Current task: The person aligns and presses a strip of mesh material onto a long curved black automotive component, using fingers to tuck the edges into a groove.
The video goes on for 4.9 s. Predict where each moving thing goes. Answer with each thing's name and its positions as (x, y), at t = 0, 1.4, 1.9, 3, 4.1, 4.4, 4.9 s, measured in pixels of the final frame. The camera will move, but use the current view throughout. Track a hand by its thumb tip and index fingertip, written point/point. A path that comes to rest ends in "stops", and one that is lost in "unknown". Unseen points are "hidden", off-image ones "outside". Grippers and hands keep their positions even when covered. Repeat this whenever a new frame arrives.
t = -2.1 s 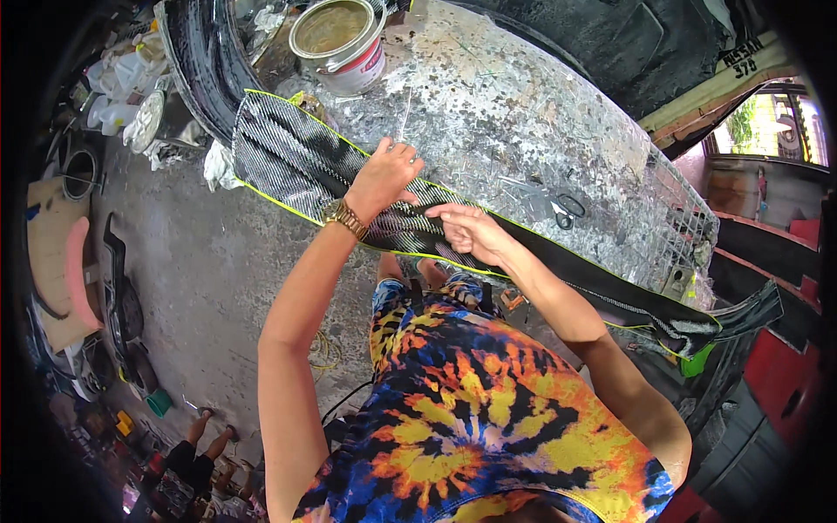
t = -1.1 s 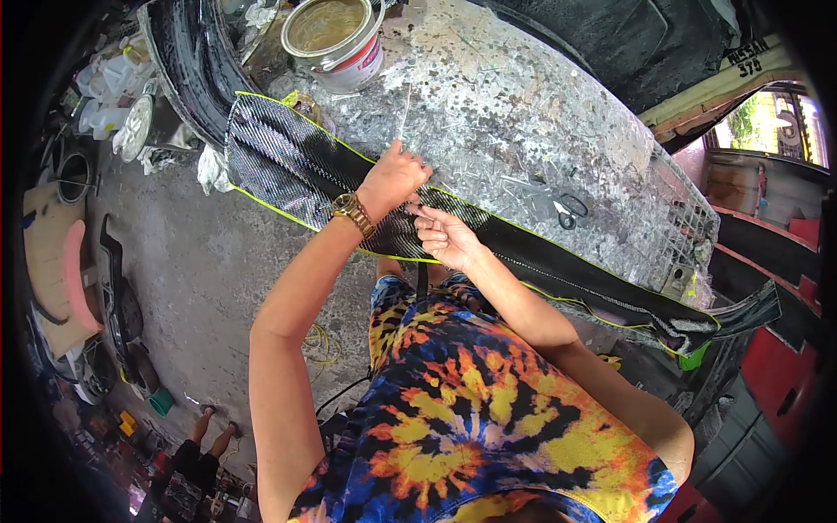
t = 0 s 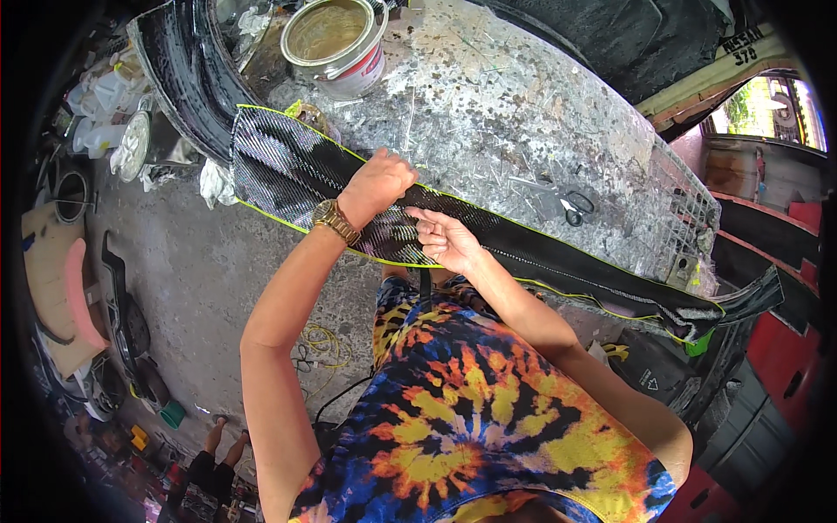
left hand: (401, 194)/(405, 180) (370, 177)/(368, 169) (387, 232)/(394, 208) (400, 250)/(412, 221) (382, 248)/(405, 214) (391, 252)/(408, 222) (415, 253)/(439, 231)
right hand: (428, 210)/(408, 210) (416, 202)/(395, 209) (453, 234)/(445, 220) (441, 268)/(443, 246) (434, 297)/(441, 280) (446, 253)/(453, 237) (465, 283)/(460, 283)

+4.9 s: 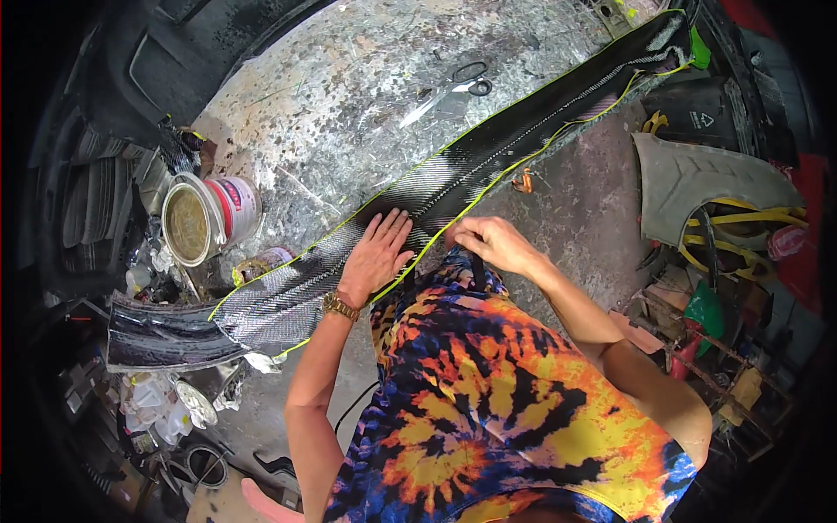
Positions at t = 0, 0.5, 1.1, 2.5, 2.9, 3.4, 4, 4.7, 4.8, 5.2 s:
carbon fiber mesh strip with yellow edges: (446, 179) (454, 171) hidden (470, 156) (459, 154) (452, 163) stops
right hand: (459, 236)/(459, 238) (465, 250)/(462, 242) (471, 244)/(466, 226) (476, 187)/(476, 183) (427, 200)/(420, 204) (426, 196)/(420, 207) (424, 190)/(418, 197) (407, 202)/(405, 213) stops

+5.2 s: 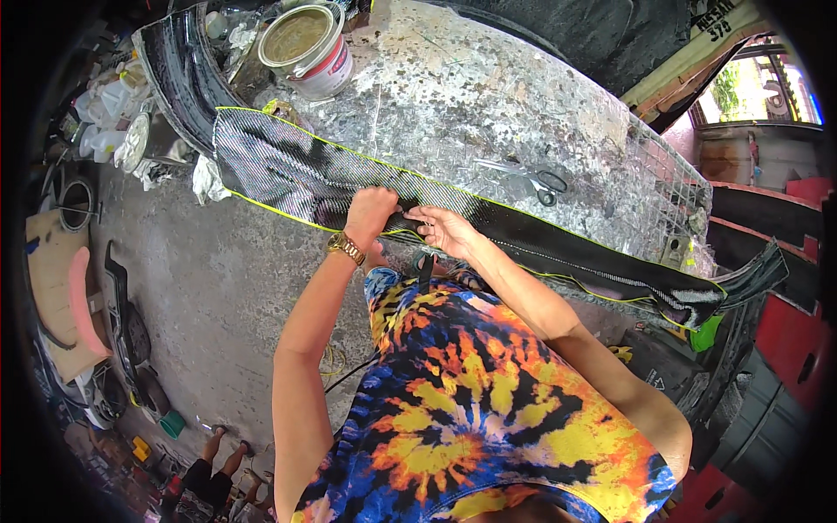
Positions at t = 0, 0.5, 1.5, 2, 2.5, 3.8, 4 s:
carbon fiber mesh strip with yellow edges: (476, 218) (473, 219) (471, 218) (468, 220) stops
left hand: (396, 208)/(385, 207) (394, 207)/(381, 203) (379, 208)/(367, 199) (379, 210)/(363, 201) (350, 235)/(355, 225) (370, 255)/(381, 218) (370, 253)/(381, 218)
right hand: (422, 207)/(413, 211) (422, 204)/(408, 206) (422, 203)/(409, 207) (411, 202)/(398, 210) (416, 201)/(400, 210) (407, 201)/(393, 211) (421, 203)/(407, 210)

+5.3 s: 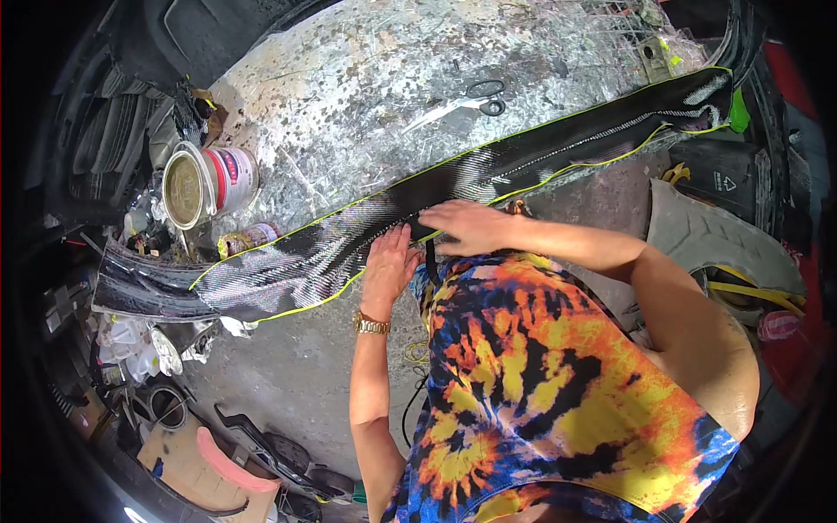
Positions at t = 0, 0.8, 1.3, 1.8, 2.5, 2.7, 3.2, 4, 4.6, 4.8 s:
carbon fiber mesh strip with yellow edges: (451, 184) (449, 184) (456, 180) (456, 179) (443, 186) (433, 191) (432, 195) stops
left hand: (417, 254)/(405, 225) (420, 251)/(404, 220) (393, 199)/(388, 183) (394, 196)/(389, 183) (370, 209)/(361, 193) (356, 265)/(342, 248) (361, 263)/(357, 259) (361, 270)/(359, 256) (355, 275)/(351, 260) (352, 285)/(347, 263)
right hand: (439, 247)/(423, 215) (430, 245)/(413, 218) (420, 210)/(422, 216) (417, 209)/(419, 216) (404, 215)/(409, 222) (408, 214)/(405, 223) (395, 243)/(384, 236) (392, 246)/(377, 240) stops

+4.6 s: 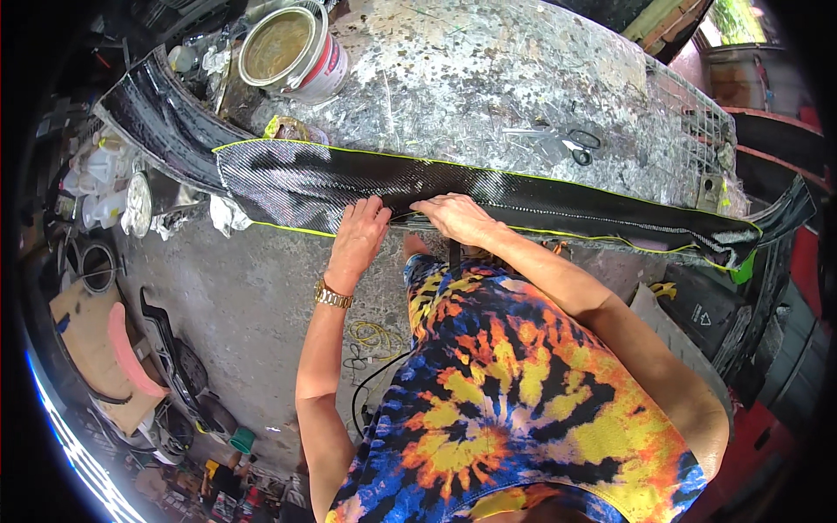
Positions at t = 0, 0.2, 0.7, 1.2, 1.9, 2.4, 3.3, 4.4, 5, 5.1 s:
carbon fiber mesh strip with yellow edges: (490, 197) (491, 199) (487, 196) (485, 194) (485, 201) (488, 200) (491, 194) (454, 189) stops
left hand: (382, 228)/(387, 212) (374, 235)/(382, 213) (398, 244)/(389, 209) (389, 226)/(383, 193) (352, 166)/(347, 161) (350, 169)/(343, 162) (400, 174)/(399, 154) (295, 153)/(296, 121) (244, 155)/(236, 149) (241, 152)/(234, 149)
right hand: (432, 215)/(415, 205) (433, 215)/(417, 207) (436, 222)/(421, 207) (437, 233)/(424, 210) (386, 239)/(377, 196) (388, 240)/(379, 199) (432, 219)/(448, 200) (371, 202)/(407, 189) (365, 206)/(401, 190) (365, 204)/(400, 190)

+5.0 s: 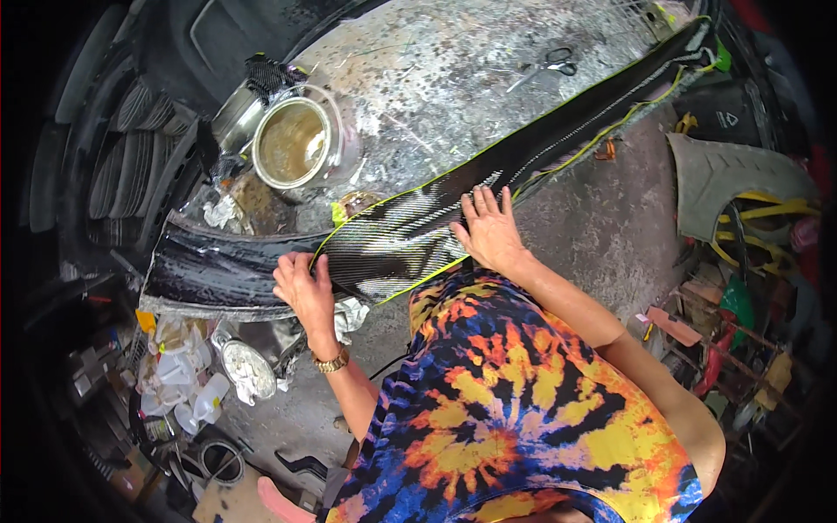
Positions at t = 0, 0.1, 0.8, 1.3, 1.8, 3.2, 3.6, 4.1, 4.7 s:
left hand: (323, 257)/(310, 258) (319, 256)/(310, 258) (313, 252)/(305, 250) (312, 249)/(315, 228) (409, 252)/(404, 229) (444, 255)/(434, 226) (457, 266)/(458, 219) (442, 268)/(449, 234) (386, 292)/(390, 262)
right hand: (453, 225)/(469, 195) (452, 225)/(468, 195) (450, 225)/(465, 194) (451, 228)/(464, 198) (446, 231)/(457, 203) (541, 213)/(532, 191) (488, 244)/(471, 212) (484, 241)/(462, 212) (486, 239)/(455, 216)

